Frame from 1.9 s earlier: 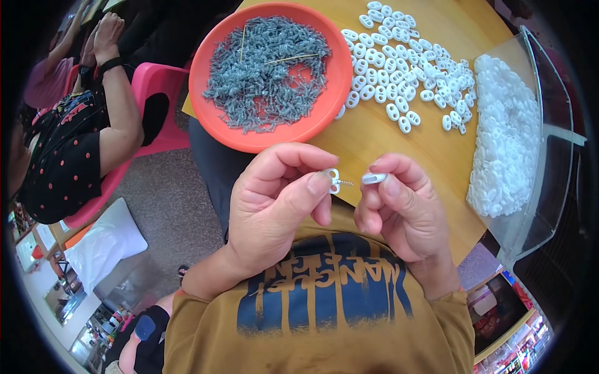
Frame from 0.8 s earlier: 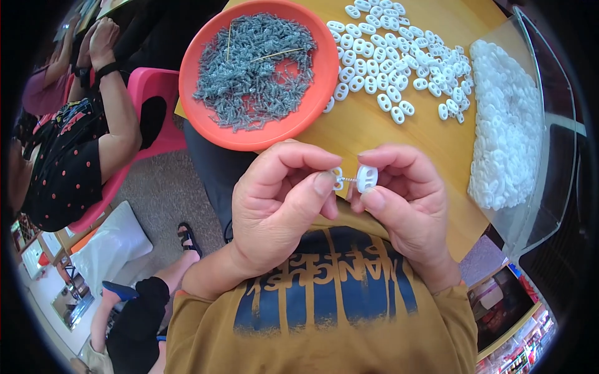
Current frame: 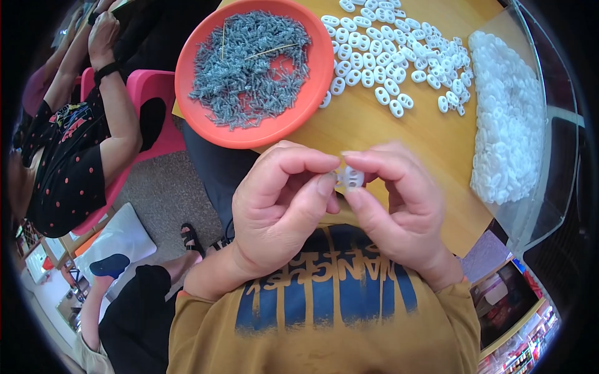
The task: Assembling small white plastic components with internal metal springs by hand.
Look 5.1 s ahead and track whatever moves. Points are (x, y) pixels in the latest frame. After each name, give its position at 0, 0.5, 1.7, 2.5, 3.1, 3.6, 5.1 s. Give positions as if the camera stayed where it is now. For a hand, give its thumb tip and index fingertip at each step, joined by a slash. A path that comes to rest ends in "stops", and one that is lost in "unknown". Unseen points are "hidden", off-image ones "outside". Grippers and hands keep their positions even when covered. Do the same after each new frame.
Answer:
white plastic plunger with spring: (338, 178) (338, 175) (350, 188) (353, 189) (355, 190) (355, 190) (349, 191)
left hand: (326, 180)/(332, 162) (325, 181)/(329, 157) (338, 196)/(347, 150) (338, 199)/(348, 151) (342, 203)/(347, 156) (343, 204)/(344, 159) (344, 198)/(335, 156)
right hand: (355, 189)/(352, 152) (357, 185)/(348, 146) (355, 203)/(357, 162) (357, 202)/(356, 161) (359, 199)/(356, 155) (360, 203)/(359, 156) (364, 185)/(358, 158)

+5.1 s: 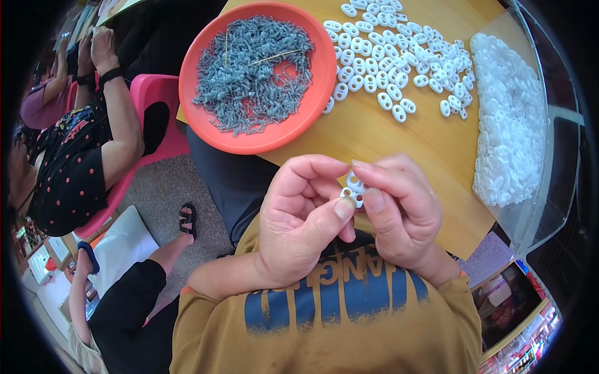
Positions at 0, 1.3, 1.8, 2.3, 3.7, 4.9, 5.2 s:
white plastic plunger with spring: (351, 197) (354, 196) (358, 198) (359, 196) (364, 214) outside hidden
white oval cord-lock housing: (357, 182) (360, 183) (360, 189) (362, 188) (367, 209) outside hidden
left hand: (347, 204)/(337, 163) (343, 210)/(348, 159) (345, 212)/(345, 169) (348, 210)/(346, 172) (356, 225)/(354, 195) outside unknown
right hand: (366, 191)/(360, 165) (370, 208)/(353, 166) (361, 204)/(357, 166) (363, 202)/(356, 168) (376, 220)/(362, 196) (386, 178)/(386, 140) (361, 189)/(352, 173)

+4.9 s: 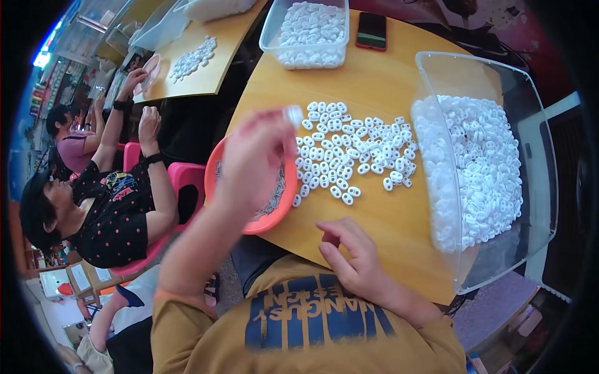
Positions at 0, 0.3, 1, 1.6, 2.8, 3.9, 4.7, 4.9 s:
white two-hole plastic plunger: (407, 182) (407, 182) (407, 182) hidden (258, 253) (275, 260) (244, 236) (236, 212)
left hand: (285, 126)/(286, 114) (281, 27)/(282, 25) (381, 182)/(387, 172) (407, 194)/(411, 189) (264, 257)/(262, 252) (282, 261)/(281, 258) (251, 239)/(251, 226) (240, 218)/(237, 208)
right hand: (325, 246)/(324, 221) (313, 255)/(307, 245) (300, 276)/(296, 268) (305, 274)/(297, 264) (271, 191)/(271, 189) (266, 189)/(267, 186) (246, 184)/(256, 194) (238, 192)/(248, 203)

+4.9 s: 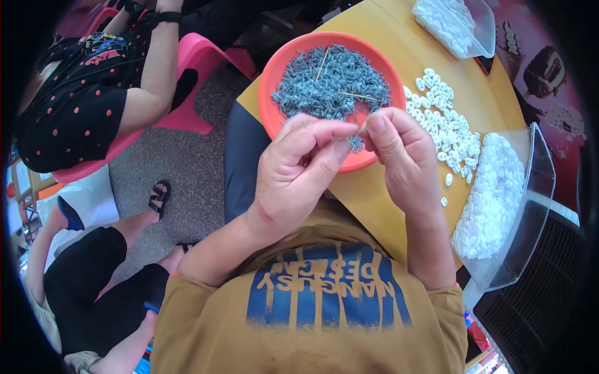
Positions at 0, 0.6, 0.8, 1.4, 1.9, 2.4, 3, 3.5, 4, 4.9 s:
white two-hole plastic plunger: (354, 141) (370, 157) (375, 163) (385, 182) (385, 183) (389, 196) (388, 198) (387, 202) (383, 199) (382, 198)
small metal spring: (361, 130) (384, 153) (392, 161) (395, 186) (390, 187) (393, 200) (393, 203) (391, 206) (384, 203) (385, 200)
left hand: (342, 149)/(349, 135) (359, 153)/(364, 142) (364, 163)/(374, 147) (376, 187)/(380, 165) (376, 188)/(382, 170) (377, 199)/(392, 182) (373, 203)/(389, 185) (373, 209)/(387, 189) (372, 205)/(384, 187) (372, 205)/(382, 187)
right hand: (376, 119)/(364, 136) (381, 149)/(374, 152) (402, 166)/(394, 160) (407, 191)/(400, 183) (395, 194)/(393, 187) (395, 204)/(399, 199) (389, 209)/(398, 201) (389, 211)/(399, 204) (388, 207)/(390, 204) (389, 205)/(389, 200)

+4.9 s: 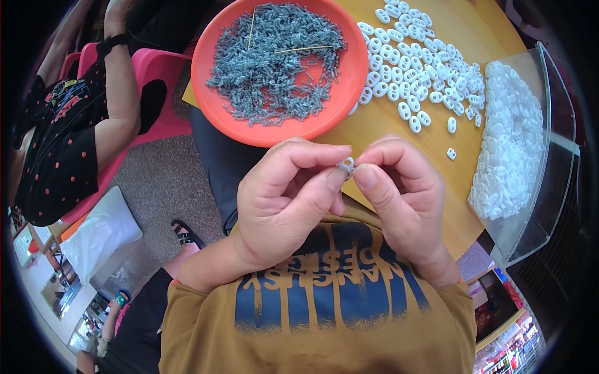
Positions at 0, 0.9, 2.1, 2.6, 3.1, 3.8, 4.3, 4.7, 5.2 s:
white two-hole plastic plunger: (346, 166) (343, 163) (356, 167) (376, 164) (378, 167) (380, 171) (385, 171) (381, 171) (378, 168)
small metal spring: (353, 169) hidden (366, 169) (389, 167) (390, 170) (393, 174) (396, 175) (392, 175) (389, 175)
white oval cord-lock housing: (415, 124) (415, 124) (417, 125) (426, 157) (419, 169) (400, 162) (402, 170) (407, 163) (408, 175)
left hand: (337, 178)/(345, 153) (337, 174)/(341, 153) (347, 170)/(350, 150) (366, 165)/(368, 140) unknown
right hand: (358, 175)/(360, 168) (356, 169)/(360, 166) (416, 135)/(423, 121) (433, 163)/(413, 135) (417, 174)/(409, 148) (415, 173)/(404, 155) (415, 174)/(399, 154) (414, 166)/(404, 147) (414, 177)/(402, 155)

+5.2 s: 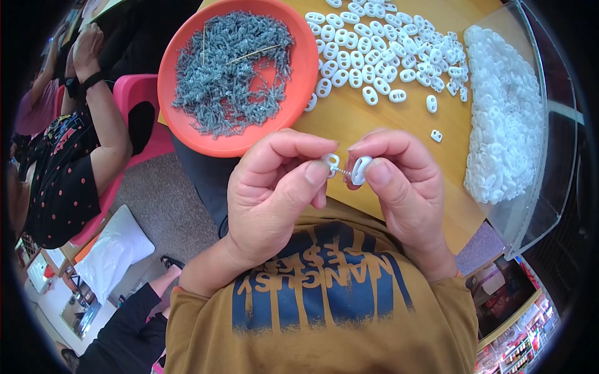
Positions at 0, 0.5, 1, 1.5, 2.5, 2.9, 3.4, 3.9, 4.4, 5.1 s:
white two-hole plastic plunger: (330, 165) (333, 165) (331, 163) (331, 164) (329, 167) (330, 166) (332, 164) (338, 165) (341, 178) (341, 184)
white oval cord-lock housing: (361, 170) (357, 172) (354, 167) (353, 167) (349, 167) (349, 169) (350, 162) (350, 156) (347, 163) (346, 168)
left hand: (319, 167)/(326, 142) (321, 169)/(327, 144) (320, 169)/(326, 148) (321, 171)/(327, 149) (320, 169)/(321, 148) (319, 169)/(320, 147) (323, 168)/(326, 146) (327, 177)/(329, 147) (330, 184)/(323, 148) (325, 193)/(331, 146)
right hand: (374, 170)/(359, 147) (371, 173)/(356, 149) (356, 170)/(355, 151) (354, 169)/(353, 151) (351, 177)/(356, 148) (340, 191)/(353, 151) unknown

